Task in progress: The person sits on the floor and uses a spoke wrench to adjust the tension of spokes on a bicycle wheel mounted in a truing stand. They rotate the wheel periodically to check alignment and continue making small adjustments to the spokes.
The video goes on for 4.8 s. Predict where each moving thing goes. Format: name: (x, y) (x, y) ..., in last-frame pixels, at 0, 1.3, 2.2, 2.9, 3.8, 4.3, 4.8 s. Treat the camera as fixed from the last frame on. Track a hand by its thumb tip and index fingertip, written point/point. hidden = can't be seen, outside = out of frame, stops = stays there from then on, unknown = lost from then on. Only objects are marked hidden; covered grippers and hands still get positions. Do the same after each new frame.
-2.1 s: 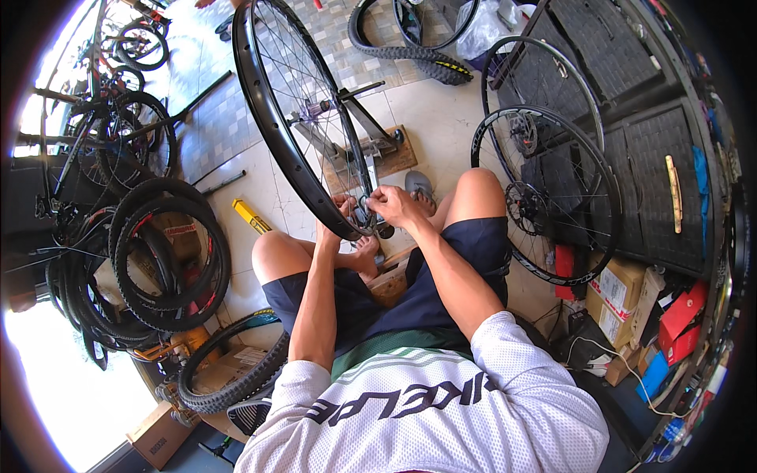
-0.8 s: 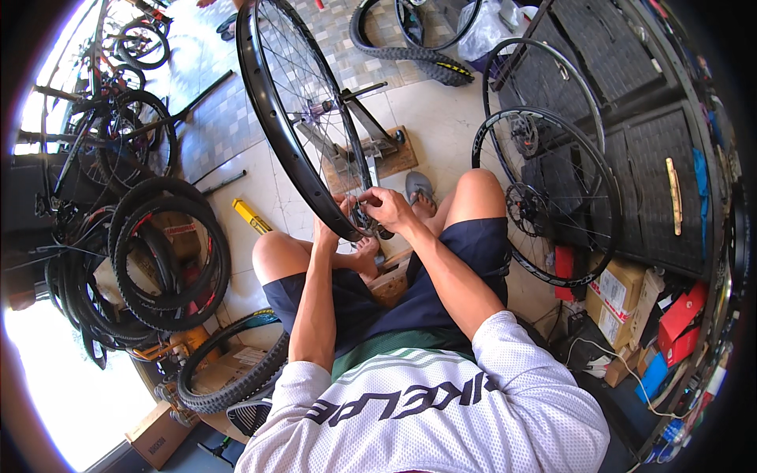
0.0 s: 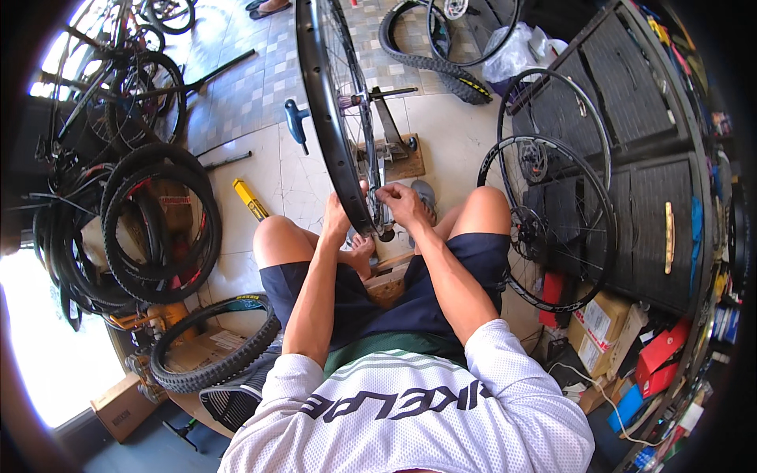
left hand: (362, 184)/(362, 184) (354, 178)/(359, 184) (367, 191)/(360, 192) (365, 192)/(357, 190) (373, 192)/(362, 203) stops
right hand: (378, 192)/(381, 193) (389, 190)/(396, 195) (369, 203)/(375, 199) stops

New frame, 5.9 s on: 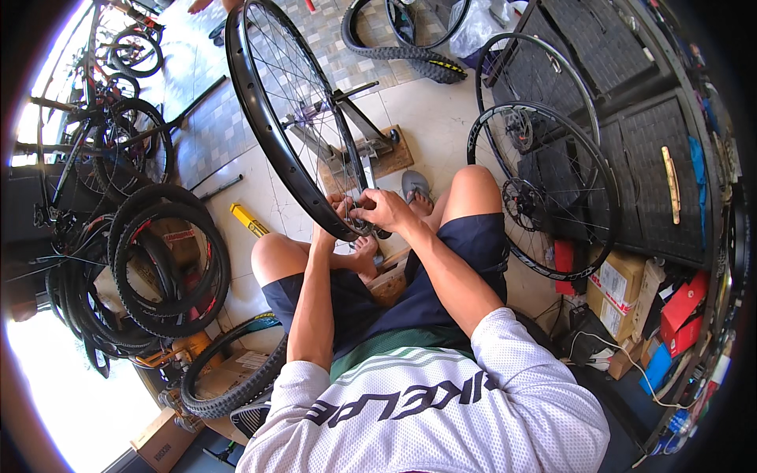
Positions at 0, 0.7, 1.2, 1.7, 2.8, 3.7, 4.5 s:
right hand: (352, 214)/(362, 203) (358, 201)/(357, 194) (355, 214)/(356, 191) (356, 212)/(354, 192) (354, 210)/(365, 200) (357, 211)/(360, 184) (356, 215)/(354, 202)

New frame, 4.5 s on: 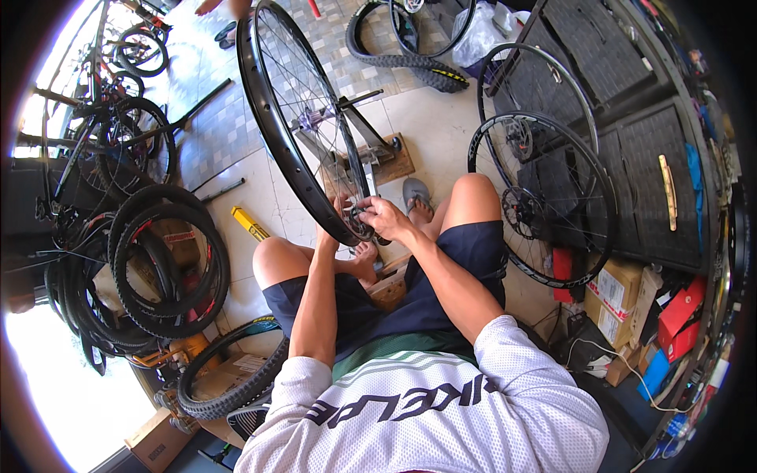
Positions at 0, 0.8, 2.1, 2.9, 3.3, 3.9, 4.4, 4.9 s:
black spoked bicycle wheel with purple hub: (304, 122) (302, 120) (297, 125) (321, 112) (324, 113) (321, 113) stops
small metal spoke wrench: (356, 209) (356, 208) (349, 204) (368, 200) (372, 193) (371, 204) (367, 204) (371, 199)
left hand: (340, 192)/(347, 198) (348, 201)/(345, 199) (339, 204)/(338, 204) (346, 187)/(354, 193) (362, 193)/(362, 191) (365, 201)/(359, 196) (355, 199)/(351, 200) (359, 192)/(356, 201)
right hand: (358, 216)/(356, 204) (357, 212)/(365, 208) (347, 222)/(352, 195) (364, 209)/(360, 200) (371, 192)/(371, 195) (367, 209)/(370, 207) (360, 214)/(369, 200) (369, 198)/(368, 193)

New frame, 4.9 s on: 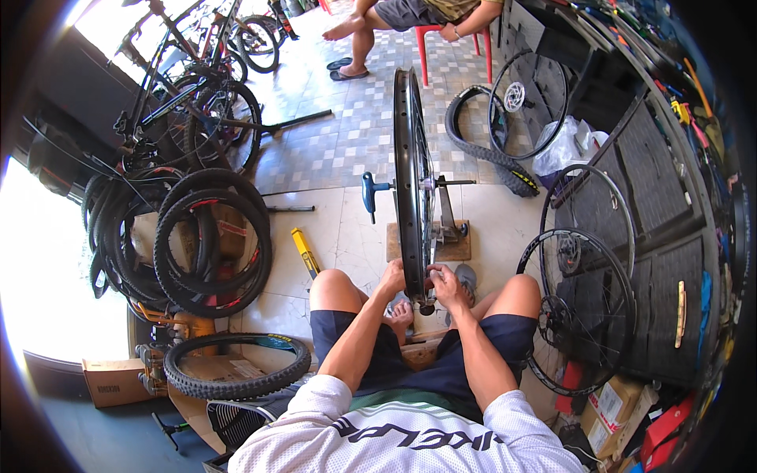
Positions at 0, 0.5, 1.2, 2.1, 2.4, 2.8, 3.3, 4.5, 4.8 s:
black spoked bicycle wheel with purple hub: (413, 183) (416, 185) (419, 179) (396, 183) (397, 183) (396, 182) (387, 181) (397, 182) (398, 183)
left hand: (423, 265)/(417, 272) (422, 269)/(416, 271) (415, 250)/(422, 263) (412, 265)/(407, 269) (414, 264)/(406, 266) (420, 270)/(404, 277) (414, 277)/(398, 276) (415, 267)/(413, 267) (414, 266)/(411, 268)
right hand: (429, 272)/(429, 268) (418, 283)/(428, 269) (430, 279)/(429, 272) (415, 281)/(422, 278) (416, 282)/(422, 272) (415, 284)/(424, 260) (409, 282)/(419, 257) (425, 278)/(431, 278) (415, 280)/(423, 280)

